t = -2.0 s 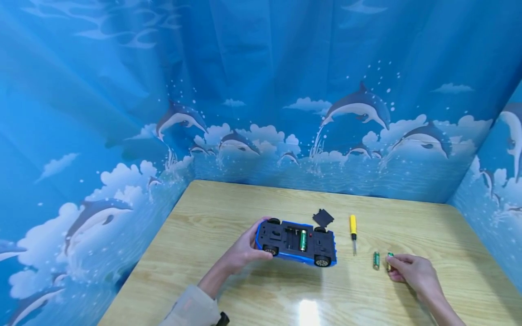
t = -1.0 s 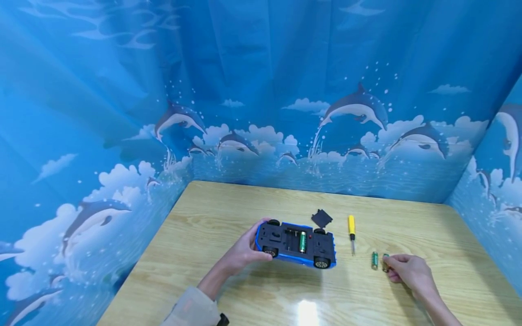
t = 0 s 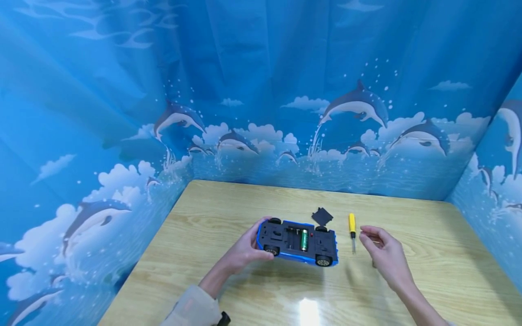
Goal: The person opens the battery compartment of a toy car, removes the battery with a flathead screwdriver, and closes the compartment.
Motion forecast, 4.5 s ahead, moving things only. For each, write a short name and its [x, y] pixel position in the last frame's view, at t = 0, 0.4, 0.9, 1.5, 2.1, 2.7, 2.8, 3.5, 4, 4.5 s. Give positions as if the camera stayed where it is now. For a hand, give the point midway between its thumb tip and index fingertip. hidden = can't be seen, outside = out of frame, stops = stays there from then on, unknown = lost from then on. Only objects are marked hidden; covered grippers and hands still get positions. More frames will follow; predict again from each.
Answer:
green and gold AA battery: [304, 240] [305, 240] [305, 241] [305, 240] [307, 241] [309, 244] [310, 245] [338, 225] [376, 230] [405, 243]
right hand: [361, 231] [331, 227] [312, 231] [306, 234] [307, 236] [308, 238] [307, 240] [339, 222] [378, 224] [404, 236]

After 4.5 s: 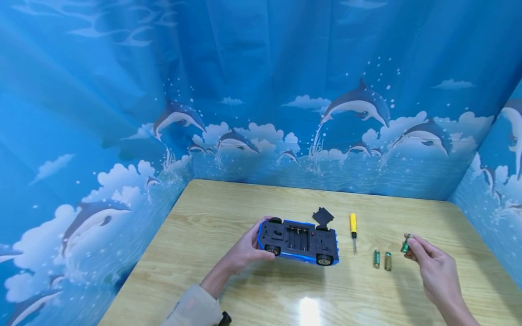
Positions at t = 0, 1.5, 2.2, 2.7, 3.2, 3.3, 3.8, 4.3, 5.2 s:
green and gold AA battery: [407, 244] [401, 264] stops
right hand: [406, 237] [402, 259] [399, 262] [399, 262] [400, 260] [402, 260] [406, 247] [381, 226] [334, 211]

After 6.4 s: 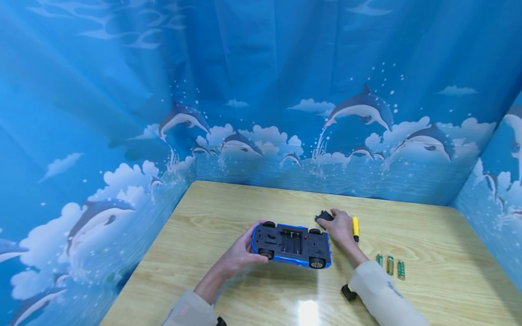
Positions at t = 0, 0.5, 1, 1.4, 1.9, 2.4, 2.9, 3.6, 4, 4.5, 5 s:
black battery cover: [325, 218] [324, 218] [324, 218] [323, 218] [320, 209] [319, 210] [308, 229] [299, 237] [298, 237] [299, 240] [301, 243]
right hand: [326, 215] [324, 218] [324, 219] [323, 218] [318, 209] [315, 209] [301, 228] [293, 236] [291, 236] [293, 238] [295, 243]

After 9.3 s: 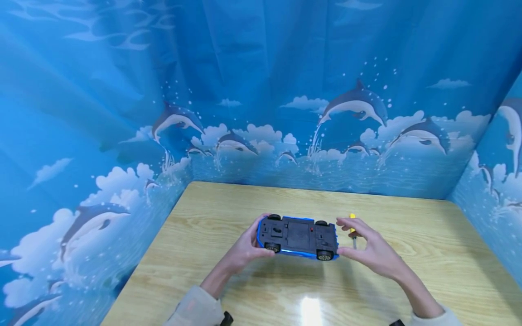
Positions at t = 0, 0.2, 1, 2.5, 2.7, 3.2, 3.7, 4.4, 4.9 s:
right hand: [335, 234] [336, 239] [331, 246] [329, 251] [329, 251] [329, 250] [329, 249] stops

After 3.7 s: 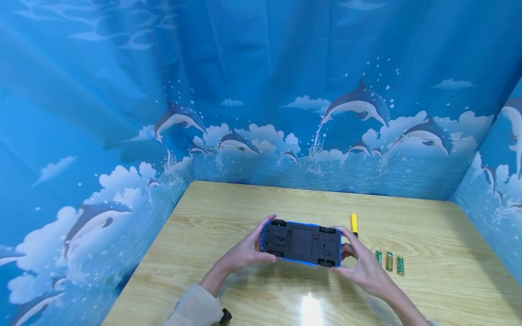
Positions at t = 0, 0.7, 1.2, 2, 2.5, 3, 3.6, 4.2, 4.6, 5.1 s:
right hand: [331, 249] [333, 246] [335, 248] [335, 239] [332, 244] [333, 247] stops

